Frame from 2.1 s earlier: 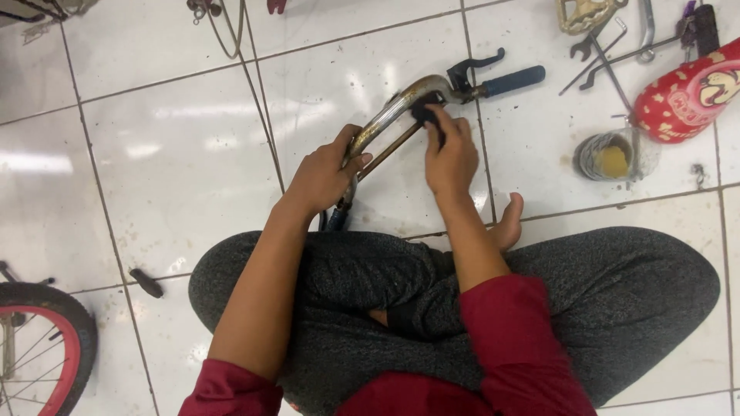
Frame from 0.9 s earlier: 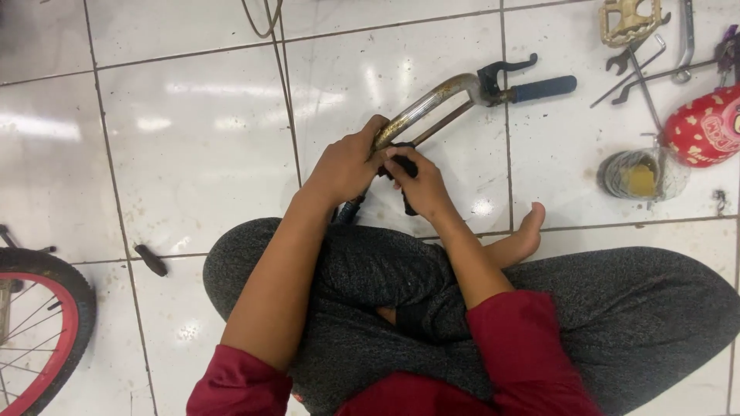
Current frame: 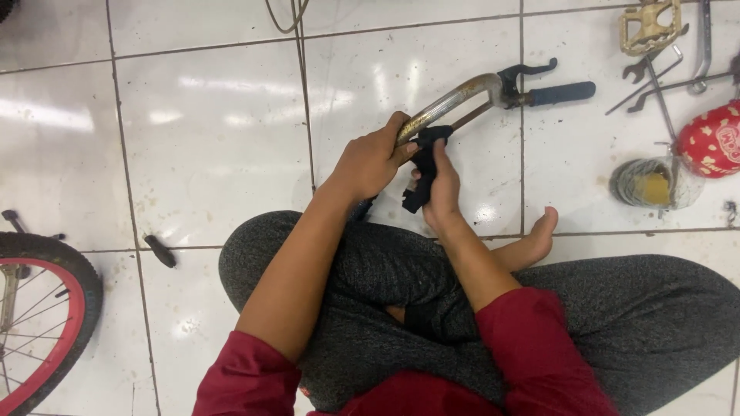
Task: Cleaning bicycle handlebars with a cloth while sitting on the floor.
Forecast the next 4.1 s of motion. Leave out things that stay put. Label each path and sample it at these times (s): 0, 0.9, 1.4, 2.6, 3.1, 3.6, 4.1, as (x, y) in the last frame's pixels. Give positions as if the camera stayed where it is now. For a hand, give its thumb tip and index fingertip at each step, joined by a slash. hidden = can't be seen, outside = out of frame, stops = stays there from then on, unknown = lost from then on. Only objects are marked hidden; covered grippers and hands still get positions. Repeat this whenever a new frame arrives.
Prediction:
metal bicycle handlebar with blue grips: (435, 122) (438, 128) (436, 132) (421, 140) (424, 141) stops
dark cleaning cloth: (424, 162) (402, 206) (428, 160) (447, 156) (421, 170) (388, 215) (394, 204)
left hand: (415, 144)/(406, 126) (412, 148)/(408, 129) (414, 155)/(405, 142) (390, 160)/(389, 139) stops
right hand: (441, 137)/(424, 150) (396, 155)/(392, 178) (431, 138)/(431, 154) (458, 131)/(450, 145) (425, 147)/(423, 159) (376, 172)/(378, 188) (386, 169)/(386, 183)

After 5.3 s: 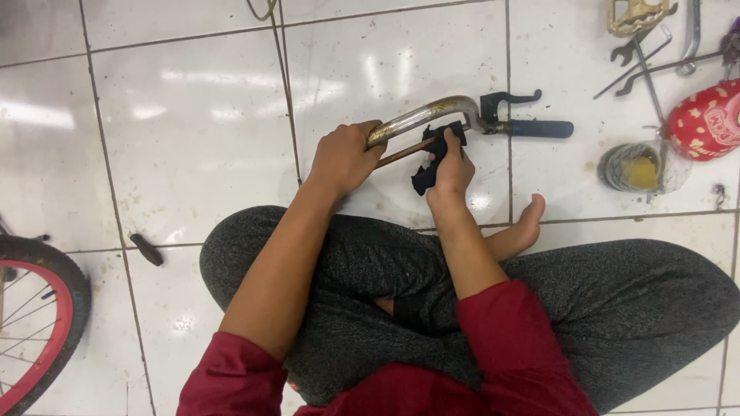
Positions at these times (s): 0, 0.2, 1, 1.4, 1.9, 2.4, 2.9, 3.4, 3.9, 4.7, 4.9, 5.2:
metal bicycle handlebar with blue grips: (410, 131) (404, 131) (398, 125) (389, 141) (382, 140) (380, 145) (384, 142) (380, 148) (385, 145) (384, 137) (384, 136) (379, 146)
dark cleaning cloth: (436, 151) (471, 156) (474, 107) (424, 115) (427, 109) (411, 111) (426, 110) (420, 111) (434, 107) (456, 121) (456, 126) (450, 156)
left hand: (378, 151)/(381, 131) (373, 149)/(375, 128) (366, 148)/(365, 125) (366, 166)/(369, 140) (374, 149)/(370, 138) (363, 152)/(362, 126) (362, 151)/(362, 126) (362, 157)/(366, 133) (381, 144)/(373, 129) (375, 146)/(356, 142) (373, 145)/(354, 138) (362, 142)/(353, 138)
right hand: (450, 128)/(441, 143) (502, 132)/(488, 142) (470, 125)/(476, 123) (412, 148)/(412, 127) (405, 141)/(407, 108) (414, 132)/(405, 110) (421, 124)/(424, 100) (413, 133)/(412, 109) (425, 125)/(430, 100) (445, 141)/(452, 124) (443, 143)/(450, 130) (446, 159)/(449, 154)

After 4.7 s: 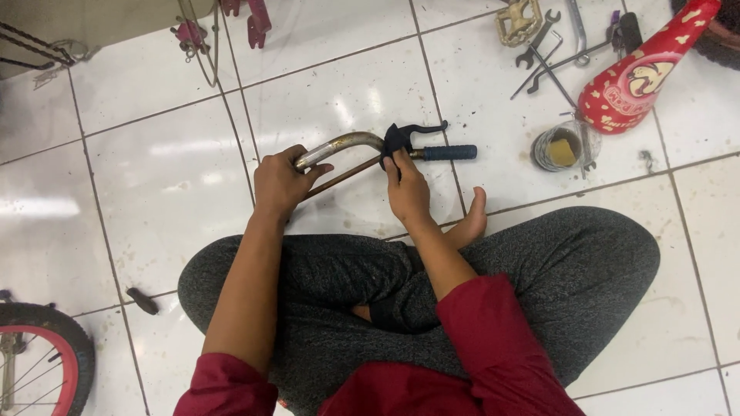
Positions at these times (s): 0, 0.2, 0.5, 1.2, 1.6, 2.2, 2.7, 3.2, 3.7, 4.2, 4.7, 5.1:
metal bicycle handlebar with blue grips: (335, 162) (336, 162) (334, 172) (333, 171) (331, 173) (325, 164) (324, 164) (324, 165) (321, 166) (320, 167) (315, 161) (315, 161)
dark cleaning cloth: (395, 141) (395, 145) (397, 171) (375, 140) (349, 139) (390, 154) (415, 147) (424, 160) (405, 167) (436, 155) (432, 143) (413, 145)
left hand: (328, 171)/(312, 170) (327, 170)/(311, 167) (318, 170)/(310, 168) (312, 172)/(315, 166) (312, 173)/(313, 160) (305, 165)/(302, 153) (299, 164)/(300, 154) (295, 165)/(299, 157) (292, 165)/(297, 157) (287, 170)/(294, 162) (286, 168)/(288, 161) (288, 170)/(289, 167)
right hand: (388, 158)/(395, 144) (384, 159)/(393, 149) (392, 173)/(399, 170) (367, 156)/(371, 141) (357, 159)/(350, 136) (384, 169)/(388, 155) (410, 167)/(416, 154) (420, 184)/(418, 168) (421, 187)/(409, 176) (446, 176)/(440, 157) (440, 169)/(435, 143) (421, 175)/(409, 152)

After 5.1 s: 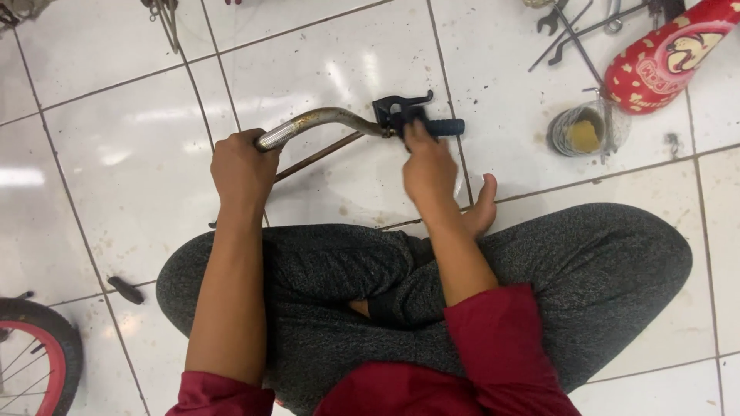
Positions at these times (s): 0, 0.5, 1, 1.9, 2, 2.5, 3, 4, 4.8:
metal bicycle handlebar with blue grips: (301, 139) (300, 139) (300, 141) (317, 137) (324, 135) (352, 164) (366, 182) (349, 178) (347, 180)
dark cleaning cloth: (412, 119) (422, 118) (432, 116) (381, 150) (383, 154) (417, 201) (426, 188) (395, 161) (357, 187)
left hand: (270, 149)/(271, 145) (271, 151)/(270, 147) (267, 153)/(270, 148) (302, 143)/(294, 139) (315, 141)/(305, 134) (366, 209)/(370, 179) (351, 169)/(346, 178) (339, 166)/(328, 166) (338, 174)/(330, 172)
right hand: (420, 155)/(408, 128) (425, 151)/(421, 120) (437, 147)/(439, 115) (382, 144)/(375, 110) (383, 141)/(381, 103) (402, 165)/(425, 149) (419, 199)/(438, 175) (402, 150)/(406, 129) (364, 174)/(358, 155)

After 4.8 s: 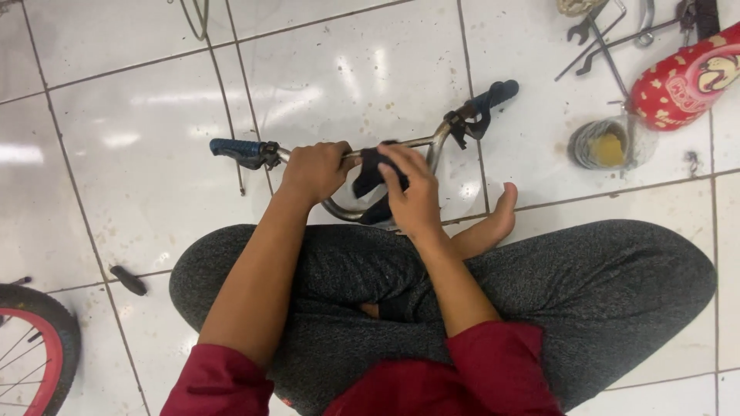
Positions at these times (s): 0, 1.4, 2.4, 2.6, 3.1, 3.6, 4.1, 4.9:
dark cleaning cloth: (375, 176) (403, 149) (416, 146) (399, 151) (382, 156) (382, 157) (386, 153) (404, 146)
right hand: (382, 162)/(377, 142) (409, 151)/(406, 128) (424, 148)/(420, 122) (394, 160)/(387, 135) (382, 165)/(372, 140) (392, 158)/(385, 132) (404, 152)/(403, 128) (413, 161)/(409, 136)

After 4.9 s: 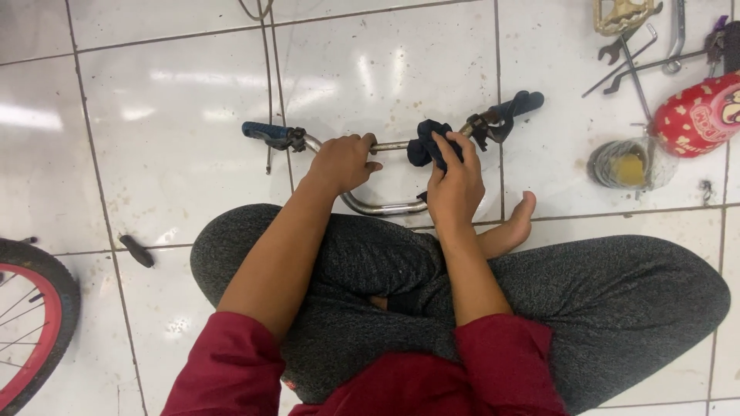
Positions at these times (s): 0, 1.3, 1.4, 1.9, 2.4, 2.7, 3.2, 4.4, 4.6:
metal bicycle handlebar with blue grips: (391, 161) (415, 136) (423, 133) (426, 134) (430, 135) (437, 136) (428, 133) (422, 143) (413, 146)
dark cleaning cloth: (429, 143) (428, 114) (384, 122) (362, 127) (359, 138) (360, 127) (403, 186) (447, 177) (482, 113)
left hand: (377, 163)/(369, 146) (338, 131)/(334, 124) (338, 130)/(336, 124) (340, 131)/(341, 122) (342, 141)/(347, 83) (344, 135)/(351, 111) (341, 132)/(347, 114) (381, 151)/(386, 115) (375, 146)/(383, 132)
right hand: (436, 159)/(435, 133) (434, 139)/(426, 103) (395, 144)/(377, 113) (379, 154)/(359, 124) (363, 169)/(344, 138) (364, 157)/(347, 127) (407, 205)/(391, 185) (465, 184)/(453, 180) (501, 130)/(490, 97)

